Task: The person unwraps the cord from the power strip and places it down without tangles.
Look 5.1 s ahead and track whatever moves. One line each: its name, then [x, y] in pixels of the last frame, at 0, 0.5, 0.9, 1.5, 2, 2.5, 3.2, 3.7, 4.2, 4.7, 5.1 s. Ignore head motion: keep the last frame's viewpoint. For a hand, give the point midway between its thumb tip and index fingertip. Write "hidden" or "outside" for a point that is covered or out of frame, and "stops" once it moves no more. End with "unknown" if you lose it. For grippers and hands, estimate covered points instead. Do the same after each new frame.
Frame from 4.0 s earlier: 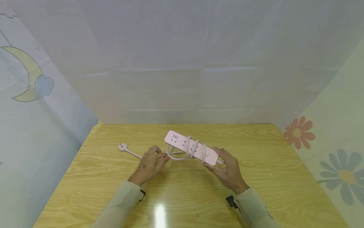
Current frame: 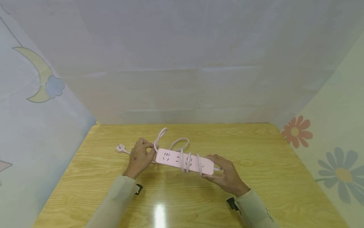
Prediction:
left hand: [160, 149] [159, 148] [158, 147] [157, 144] [156, 143] [155, 141] [154, 141] [154, 141] [156, 144] [157, 149] [159, 150]

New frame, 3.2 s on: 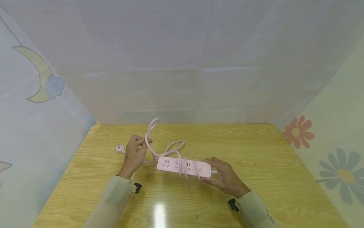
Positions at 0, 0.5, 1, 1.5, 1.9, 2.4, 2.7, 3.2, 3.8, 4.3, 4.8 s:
pink power strip with cord: [184, 167] [186, 163] [188, 162] [189, 160] [190, 159] [191, 157] stops
left hand: [154, 142] [154, 142] [156, 145] [157, 149] [159, 151] [161, 155] [162, 159] [164, 166] [167, 173] [171, 179] [172, 184]
right hand: [203, 173] [205, 170] [206, 169] [207, 168] [208, 166] [208, 165] unknown

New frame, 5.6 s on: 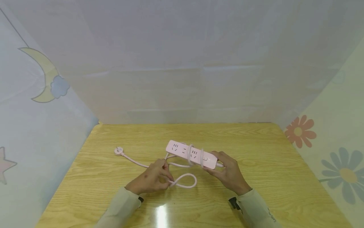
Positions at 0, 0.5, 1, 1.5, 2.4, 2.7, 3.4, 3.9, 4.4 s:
pink power strip with cord: [192, 155] [190, 155] [191, 156] [190, 155] [192, 156] [191, 157] [190, 159] [190, 162] [189, 163]
left hand: [175, 186] [174, 179] [176, 172] [175, 172] [174, 164] [173, 161] [168, 155] [167, 151] [167, 149]
right hand: [210, 163] [209, 164] [209, 164] [209, 164] [212, 165] [212, 165] [211, 168] [211, 171] [210, 172]

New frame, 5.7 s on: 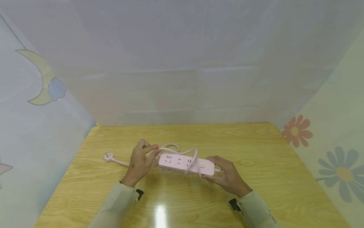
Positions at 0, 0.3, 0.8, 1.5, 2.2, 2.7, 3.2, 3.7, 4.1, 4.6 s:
pink power strip with cord: [187, 164] [187, 163] [190, 157] [191, 156] [191, 155] [192, 153] stops
left hand: [164, 151] [164, 152] [166, 155] [168, 164] [172, 173] [172, 178] [172, 180] [172, 177] [172, 175] [171, 172]
right hand: [206, 171] [207, 170] [209, 166] [209, 164] [209, 164] [210, 162] stops

